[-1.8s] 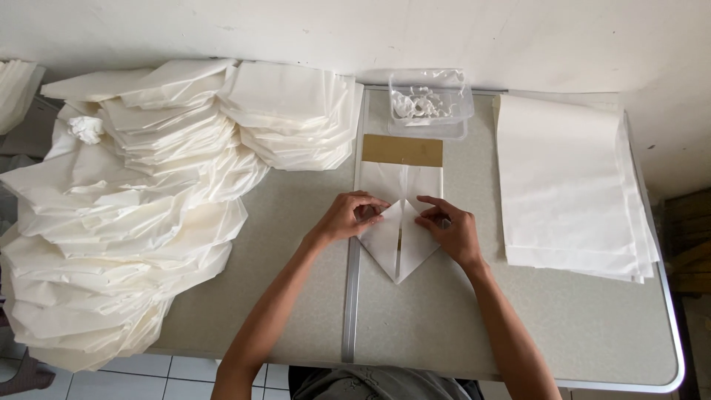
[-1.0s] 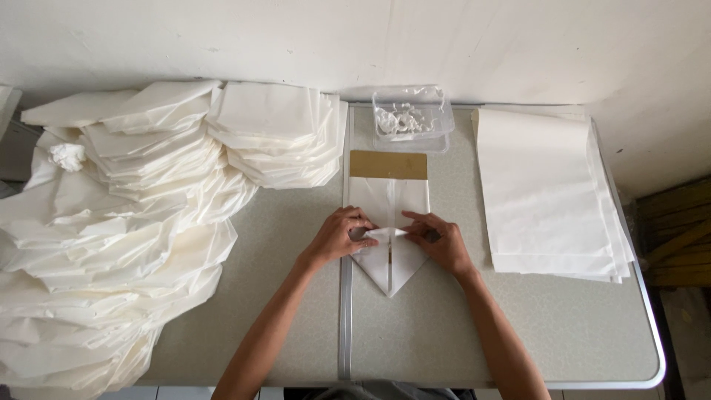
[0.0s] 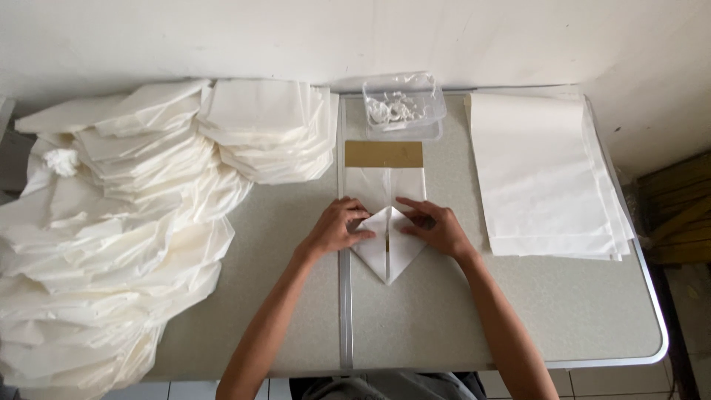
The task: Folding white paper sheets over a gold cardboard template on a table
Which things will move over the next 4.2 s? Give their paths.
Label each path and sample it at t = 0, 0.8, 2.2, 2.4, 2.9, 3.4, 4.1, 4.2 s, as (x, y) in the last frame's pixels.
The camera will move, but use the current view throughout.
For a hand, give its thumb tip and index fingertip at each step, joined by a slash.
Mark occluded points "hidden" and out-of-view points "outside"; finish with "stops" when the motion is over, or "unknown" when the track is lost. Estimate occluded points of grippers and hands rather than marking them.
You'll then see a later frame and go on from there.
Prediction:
left hand: (376, 235)/(370, 220) (386, 234)/(376, 226) (384, 241)/(389, 222) (364, 239)/(383, 214) (373, 219)/(380, 216) (375, 224)/(384, 217) (383, 216)/(382, 225) (392, 223)/(388, 225)
right hand: (401, 232)/(399, 199) (405, 238)/(397, 208) (417, 232)/(403, 200) (414, 231)/(402, 199) (411, 227)/(405, 202) (418, 223)/(408, 193) (399, 235)/(395, 201) (397, 238)/(393, 204)

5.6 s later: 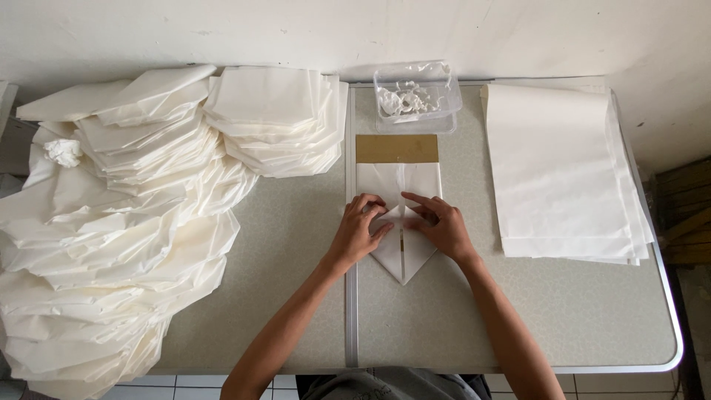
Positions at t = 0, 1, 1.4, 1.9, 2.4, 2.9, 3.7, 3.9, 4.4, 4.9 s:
left hand: (392, 225)/(386, 215) (411, 243)/(398, 217) (411, 247)/(398, 228) (412, 251)/(399, 229) (413, 250)/(397, 228) (387, 226)/(390, 215) (397, 223)/(393, 223) (392, 221)/(394, 221) (397, 236)/(395, 226) (385, 241)/(388, 229)
right hand: (405, 223)/(405, 194) (417, 234)/(411, 201) (411, 238)/(409, 201) (427, 224)/(418, 198) (440, 225)/(423, 189) (402, 236)/(402, 198) (400, 222)/(401, 195) (405, 223)/(400, 199) (410, 227)/(406, 204) (378, 257)/(394, 202)

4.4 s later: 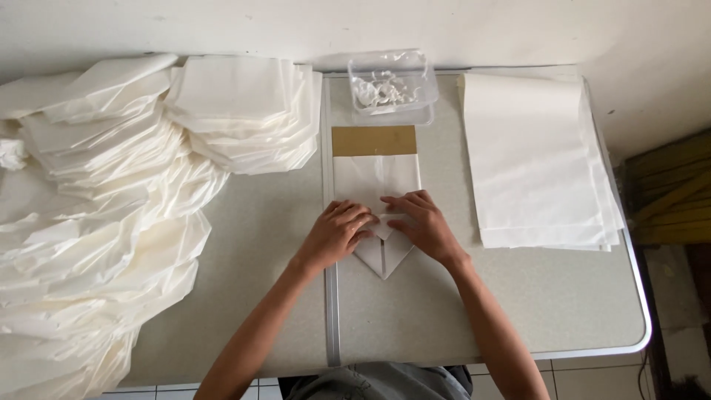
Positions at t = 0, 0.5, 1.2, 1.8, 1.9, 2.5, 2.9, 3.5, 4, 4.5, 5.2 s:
left hand: (375, 232)/(373, 222) (363, 238)/(366, 225) (357, 229)/(365, 220) (360, 231)/(365, 222) (359, 235)/(364, 222) (358, 234)/(361, 222) (361, 234)/(363, 221) (360, 248)/(380, 240) (373, 245)/(378, 238) (371, 266)/(366, 256) (360, 257)/(358, 256)
right hand: (388, 223)/(383, 199) (357, 254)/(371, 197) (377, 268)/(387, 225) (377, 217)/(382, 172) (370, 181)/(375, 141) (360, 118)/(364, 99) (378, 148)/(376, 129) (396, 281)/(381, 275) (395, 271)/(385, 265) (399, 271)/(390, 256) (410, 257)/(396, 242)

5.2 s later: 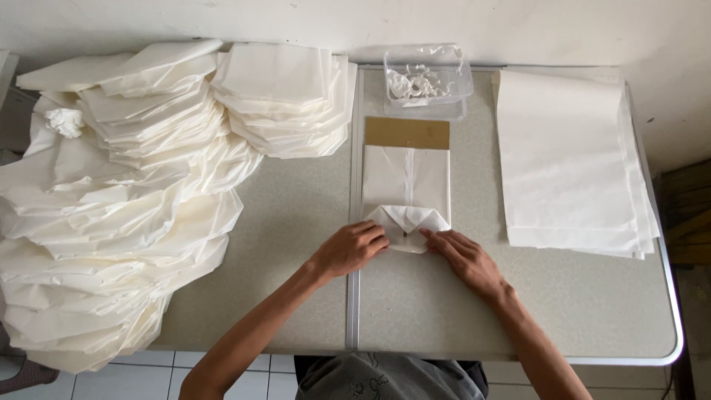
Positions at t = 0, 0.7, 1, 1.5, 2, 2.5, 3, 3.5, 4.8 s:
left hand: (383, 247)/(381, 246) (381, 250)/(378, 246) (380, 249)/(375, 245) (394, 259)/(394, 243) (387, 238)/(390, 240) (385, 235)/(386, 221) (381, 221)/(384, 198) (387, 240)/(392, 195) (405, 239)/(397, 198)
right hand: (436, 247)/(424, 231) (431, 241)/(420, 222) (423, 246)/(414, 223) (415, 255)/(418, 219) (419, 247)/(419, 216) (414, 242)/(421, 204) (411, 230)/(419, 195) (402, 229)/(412, 196) (425, 248)/(430, 206)

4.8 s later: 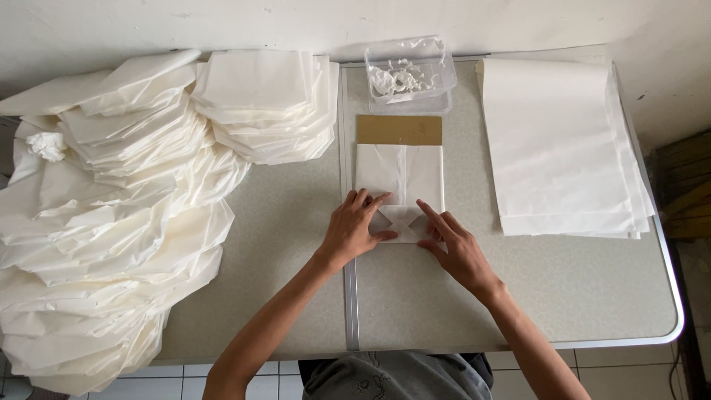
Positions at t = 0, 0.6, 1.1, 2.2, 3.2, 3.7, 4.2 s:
left hand: (398, 237)/(388, 196) (400, 251)/(401, 199) (389, 247)/(405, 205) (395, 231)/(396, 187) (383, 250)/(399, 192) (395, 256)/(399, 191) (392, 253)/(401, 192)
right hand: (418, 245)/(420, 203) (404, 253)/(402, 222) (404, 257)/(400, 247) (403, 227)/(406, 199) (390, 260)/(393, 249) (408, 251)/(406, 237) (410, 251)/(409, 248)

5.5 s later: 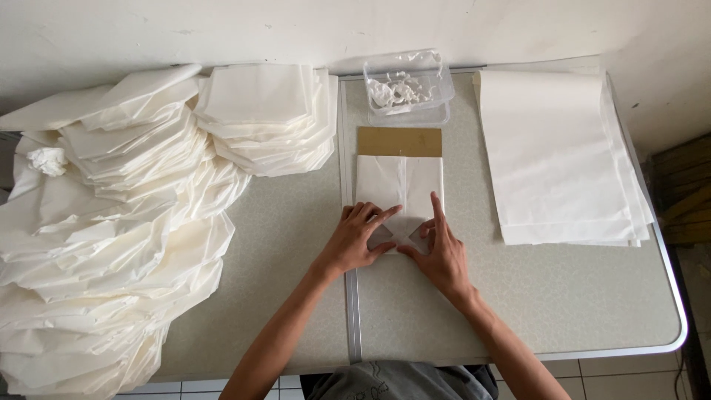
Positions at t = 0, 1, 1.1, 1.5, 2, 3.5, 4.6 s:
left hand: (394, 244)/(399, 207) (394, 251)/(396, 206) (390, 251)/(396, 208) (396, 236)/(393, 207) (399, 234)/(397, 214) (366, 234)/(388, 214) (395, 230)/(395, 227)
right hand: (401, 248)/(437, 195) (400, 248)/(417, 189) (400, 250)/(410, 189) (398, 237)/(411, 186) (410, 248)/(410, 190) (399, 245)/(403, 196) (406, 237)/(409, 195)

